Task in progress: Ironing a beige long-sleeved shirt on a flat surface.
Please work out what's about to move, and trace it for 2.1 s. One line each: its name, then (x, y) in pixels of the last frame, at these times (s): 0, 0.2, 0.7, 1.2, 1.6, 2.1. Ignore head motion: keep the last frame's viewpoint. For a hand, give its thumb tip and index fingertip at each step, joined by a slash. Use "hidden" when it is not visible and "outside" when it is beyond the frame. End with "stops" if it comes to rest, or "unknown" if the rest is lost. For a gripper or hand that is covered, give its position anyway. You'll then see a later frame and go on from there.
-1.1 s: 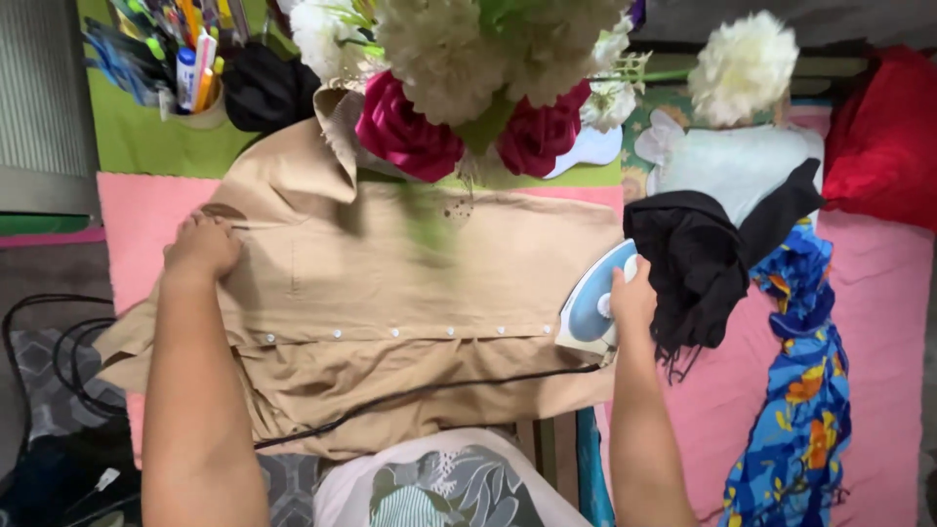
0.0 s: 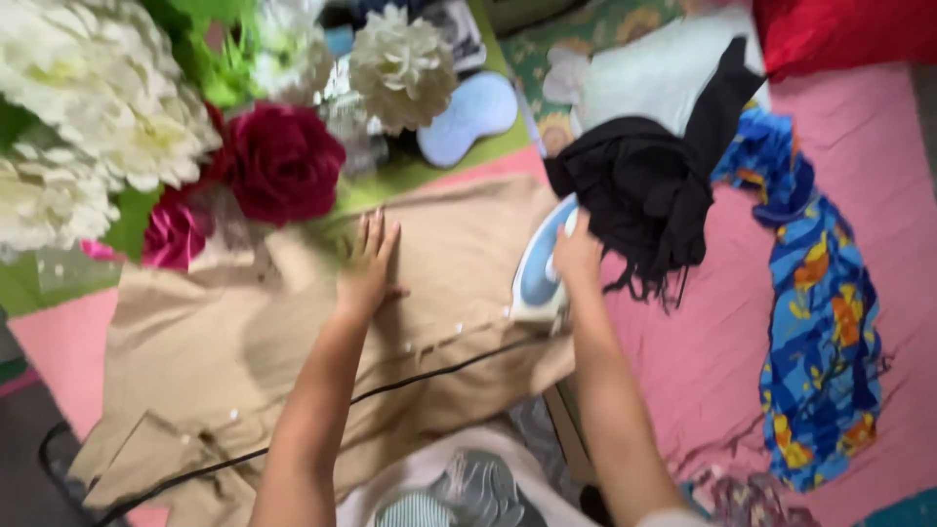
blue and white iron: (543, 265) (553, 251) (509, 271) (474, 256) (466, 249) (499, 285)
right hand: (561, 229)/(582, 211) (569, 217)/(587, 204) (521, 233)/(541, 205) (474, 227)/(491, 198) (462, 218)/(479, 189) (498, 241)/(516, 213)

